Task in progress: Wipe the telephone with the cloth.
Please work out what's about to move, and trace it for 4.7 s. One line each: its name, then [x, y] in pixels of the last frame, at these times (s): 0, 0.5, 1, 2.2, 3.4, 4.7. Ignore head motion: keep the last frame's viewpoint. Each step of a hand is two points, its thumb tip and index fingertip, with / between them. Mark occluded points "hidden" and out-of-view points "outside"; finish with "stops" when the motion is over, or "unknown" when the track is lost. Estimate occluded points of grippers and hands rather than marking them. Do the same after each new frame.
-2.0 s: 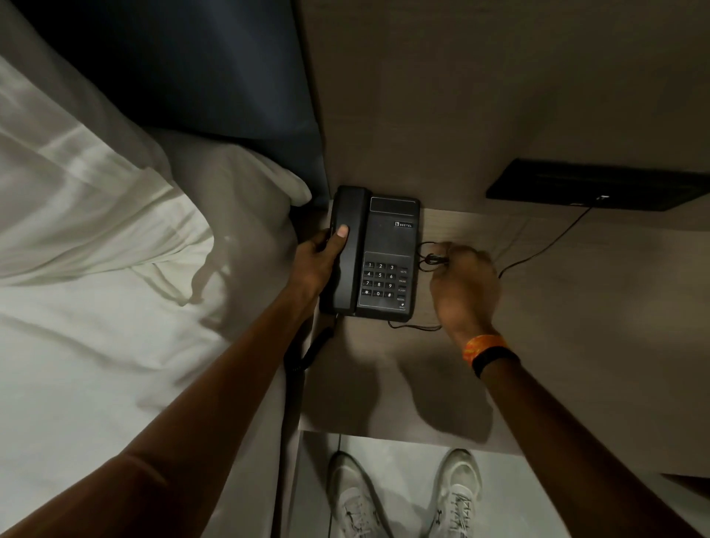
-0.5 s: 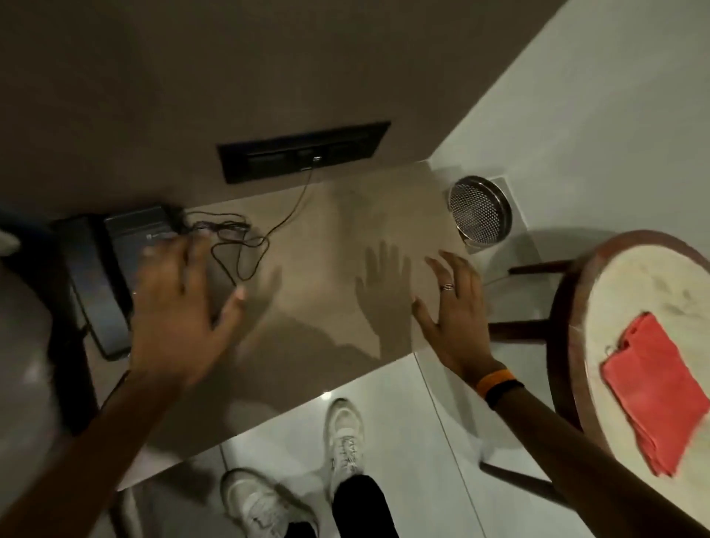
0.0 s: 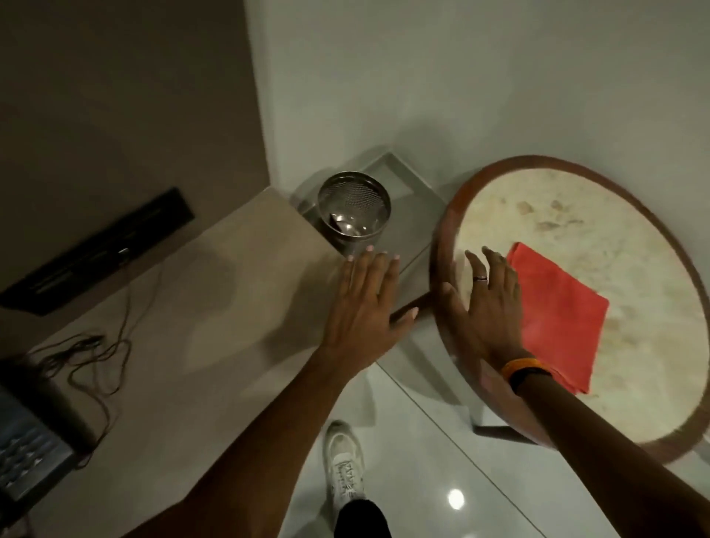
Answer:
red cleaning cloth: [555, 316] [566, 312] [481, 321] outside outside outside
left hand: [424, 309]/[403, 261] [536, 303]/[534, 279] [452, 312]/[451, 299] outside outside [67, 503]/outside
right hand: [460, 286]/[481, 259] [546, 299]/[558, 282] [463, 318]/[467, 304] outside [31, 501]/outside [62, 507]/outside

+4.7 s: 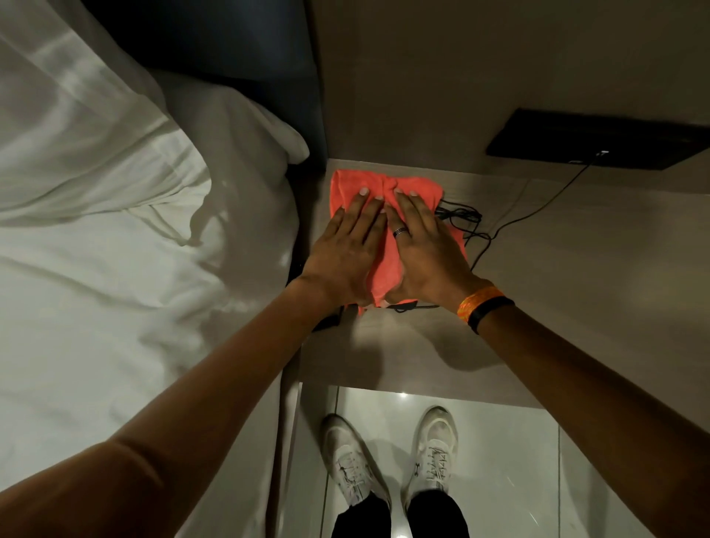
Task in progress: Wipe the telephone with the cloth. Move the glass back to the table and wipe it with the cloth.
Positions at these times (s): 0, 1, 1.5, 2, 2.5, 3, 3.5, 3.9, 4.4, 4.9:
red cleaning cloth: [390, 227] [396, 238] [402, 267] [433, 275] [530, 347] [610, 399] outside outside outside hidden
left hand: [382, 301]/[380, 207] [383, 275]/[380, 241] [383, 297]/[380, 278] [411, 312]/[401, 278] [497, 382]/[486, 334] [528, 393]/[537, 361] outside outside [709, 431]/outside [210, 413]/[148, 344]
right hand: [380, 301]/[394, 204] [399, 274]/[395, 239] [407, 288]/[400, 264] [429, 317]/[422, 279] [493, 383]/[500, 336] [566, 383]/[552, 363] outside outside outside [227, 394]/[195, 321]

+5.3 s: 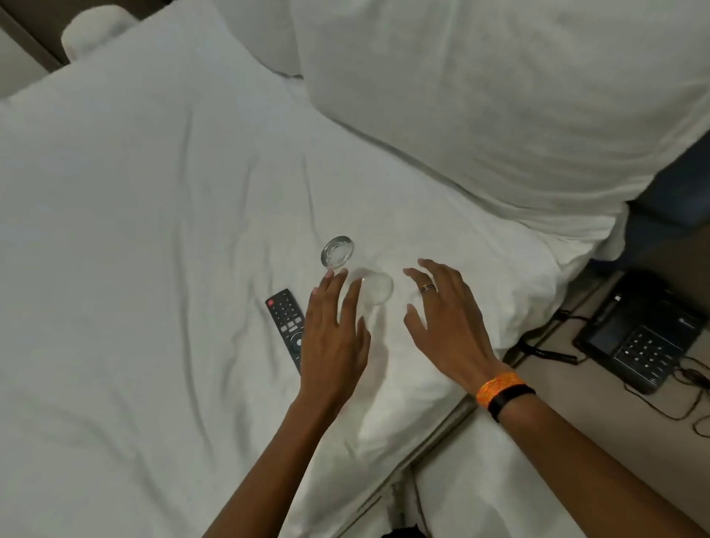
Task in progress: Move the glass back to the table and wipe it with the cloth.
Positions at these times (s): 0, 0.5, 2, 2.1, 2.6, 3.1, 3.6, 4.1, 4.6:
clear drinking glass: [356, 270] [328, 268] outside outside outside outside outside outside outside
left hand: [356, 321]/[349, 283] [322, 252]/[281, 253] outside outside outside outside outside outside outside
right hand: [409, 308]/[410, 272] [351, 313]/[357, 264] outside outside outside outside outside outside outside

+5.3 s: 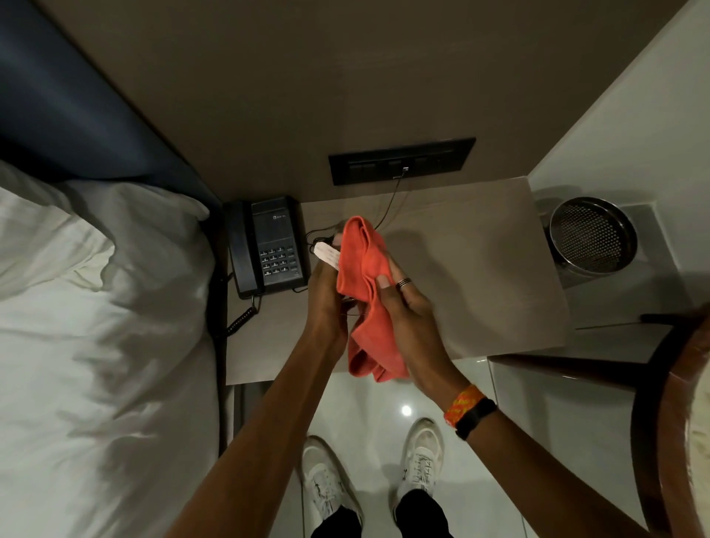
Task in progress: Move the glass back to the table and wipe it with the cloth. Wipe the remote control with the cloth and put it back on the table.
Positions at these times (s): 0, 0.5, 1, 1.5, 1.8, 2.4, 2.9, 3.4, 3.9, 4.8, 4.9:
red cleaning cloth: [369, 297] [366, 285] [377, 269] [399, 278] [386, 298] [388, 304] [404, 283] [503, 296] [546, 285] [469, 260] [436, 265]
clear drinking glass: [348, 297] [351, 293] [361, 283] [374, 267] [362, 273] [362, 285] [382, 272] [460, 239] [506, 188] [513, 186] [513, 186]
left hand: [345, 252]/[359, 259] [337, 255]/[360, 258] [353, 262]/[367, 261] [374, 267]/[381, 261] [361, 262]/[370, 257] [359, 268]/[375, 270] [387, 247]/[401, 257] [469, 220]/[463, 235] [527, 200]/[500, 181] [442, 267]/[422, 234] [394, 284]/[373, 250]
right hand: [380, 278]/[375, 267] [377, 270]/[370, 261] [388, 253]/[385, 237] [406, 254]/[396, 245] [394, 280]/[382, 271] [399, 286]/[383, 280] [417, 259]/[397, 265] [524, 279]/[509, 282] [573, 273]/[564, 266] [487, 263]/[488, 245] [447, 267]/[447, 250]

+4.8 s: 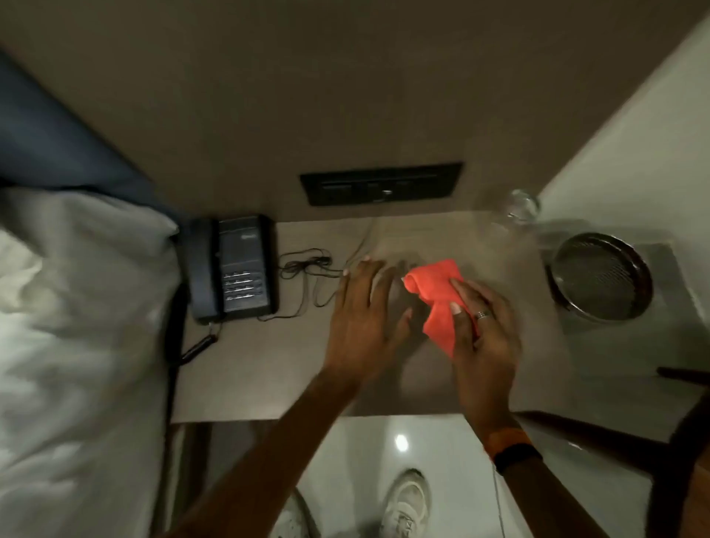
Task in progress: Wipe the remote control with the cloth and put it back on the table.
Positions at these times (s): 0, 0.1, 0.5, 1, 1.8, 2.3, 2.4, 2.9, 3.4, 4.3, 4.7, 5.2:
red cleaning cloth: [440, 302] [400, 307] [201, 376] outside outside [117, 285] [128, 272] [242, 364] [152, 329] [389, 335] [483, 392] [477, 376]
black remote control: hidden hidden outside outside outside [126, 378] [127, 364] [104, 328] [171, 265] [327, 360] [420, 306] [425, 291]
left hand: [410, 307]/[390, 267] [350, 326]/[329, 284] outside outside unknown
right hand: [461, 307]/[464, 285] [412, 309]/[413, 288] unknown

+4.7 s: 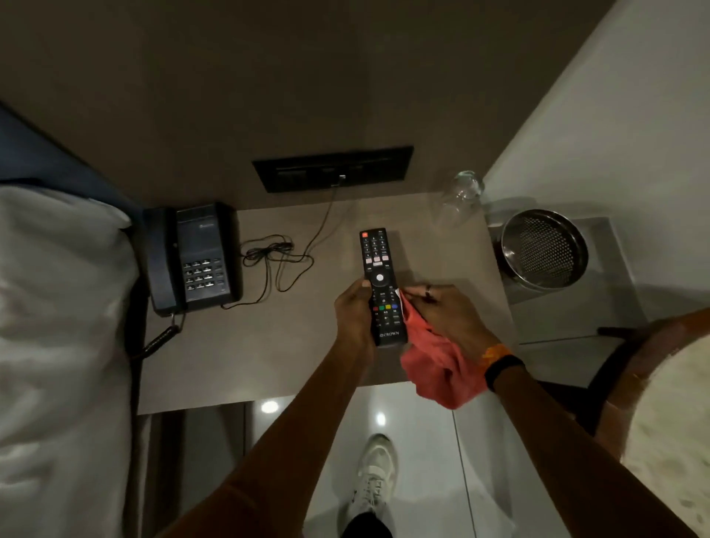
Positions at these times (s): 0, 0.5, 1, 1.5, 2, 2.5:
red cleaning cloth: [438, 361] [437, 348] [442, 346] [486, 313] outside outside
black remote control: [382, 286] [389, 273] stops
left hand: [375, 288]/[387, 285] [372, 276]/[382, 269] [375, 269]/[376, 269] [394, 316]/[391, 306] outside [694, 493]/[698, 463]
right hand: [402, 292]/[399, 292] [408, 294]/[401, 288] [429, 296]/[433, 304] [498, 310]/[497, 276] outside outside

